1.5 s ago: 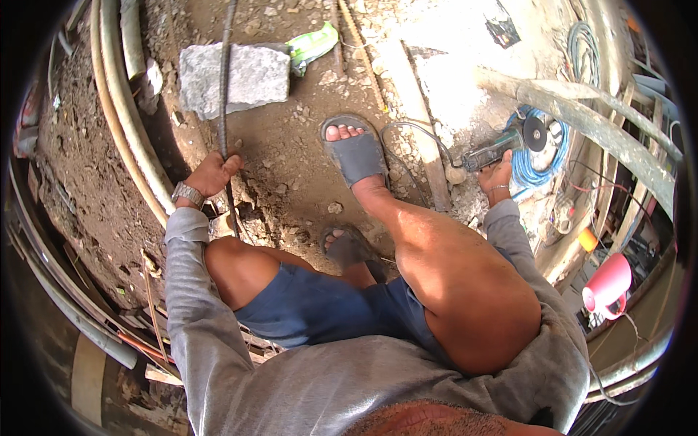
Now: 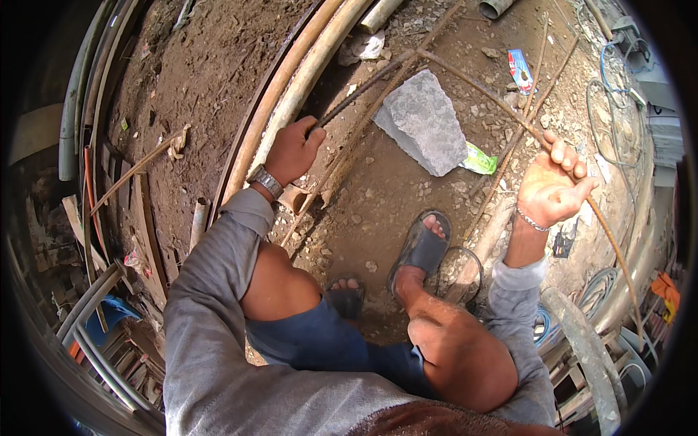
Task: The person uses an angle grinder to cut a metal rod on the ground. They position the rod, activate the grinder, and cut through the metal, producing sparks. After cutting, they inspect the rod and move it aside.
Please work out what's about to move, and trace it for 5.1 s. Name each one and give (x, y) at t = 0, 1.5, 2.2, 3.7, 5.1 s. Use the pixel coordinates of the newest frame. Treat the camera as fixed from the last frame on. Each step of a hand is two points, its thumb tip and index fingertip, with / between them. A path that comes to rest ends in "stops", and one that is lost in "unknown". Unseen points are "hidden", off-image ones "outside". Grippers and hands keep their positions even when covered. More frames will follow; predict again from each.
long bent steel rebar: (376, 78) (330, 57) (293, 76) (293, 76) hidden
bundle of short rusty rebar rods: (517, 136) (513, 139) (553, 159) (473, 414) (456, 362)
left hand: (325, 133)/(316, 136) (316, 119)/(331, 102) (433, 242)/(444, 219) (513, 340)/(507, 354) (462, 327)/(440, 295)
right hand: (605, 181)/(584, 170) (513, 122)/(522, 130) (554, 147)/(554, 154) outside outside

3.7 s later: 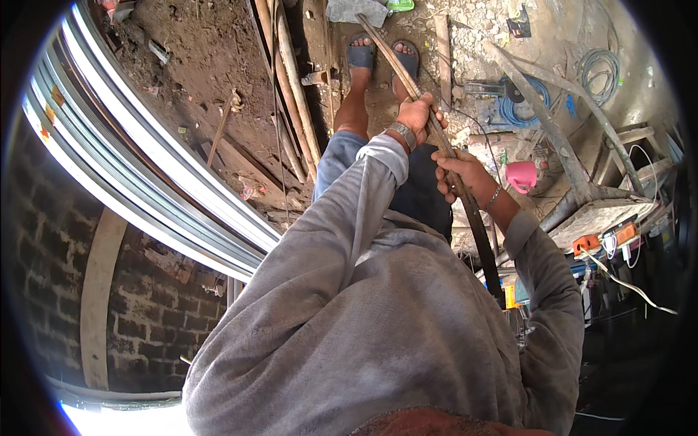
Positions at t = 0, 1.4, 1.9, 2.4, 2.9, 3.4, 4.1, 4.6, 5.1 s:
bundle of short rusty rebar rods: (438, 136) (408, 109) (421, 177) (408, 181) (373, 169) (393, 166) (450, 134) (506, 98) (552, 69)
left hand: (428, 92)/(431, 99) (367, 91)/(366, 86) (277, 74)/(275, 70) (341, 10)/(337, 4) outside (276, 57)/(277, 54) outside unknown
right hand: (440, 157)/(434, 159) (409, 188)/(415, 191) (402, 215)/(402, 213) (376, 203)/(373, 205) (352, 196)/(343, 191) (382, 211)/(373, 205) (451, 178)/(438, 174) (525, 123)/(508, 114) (594, 94)/(583, 81)

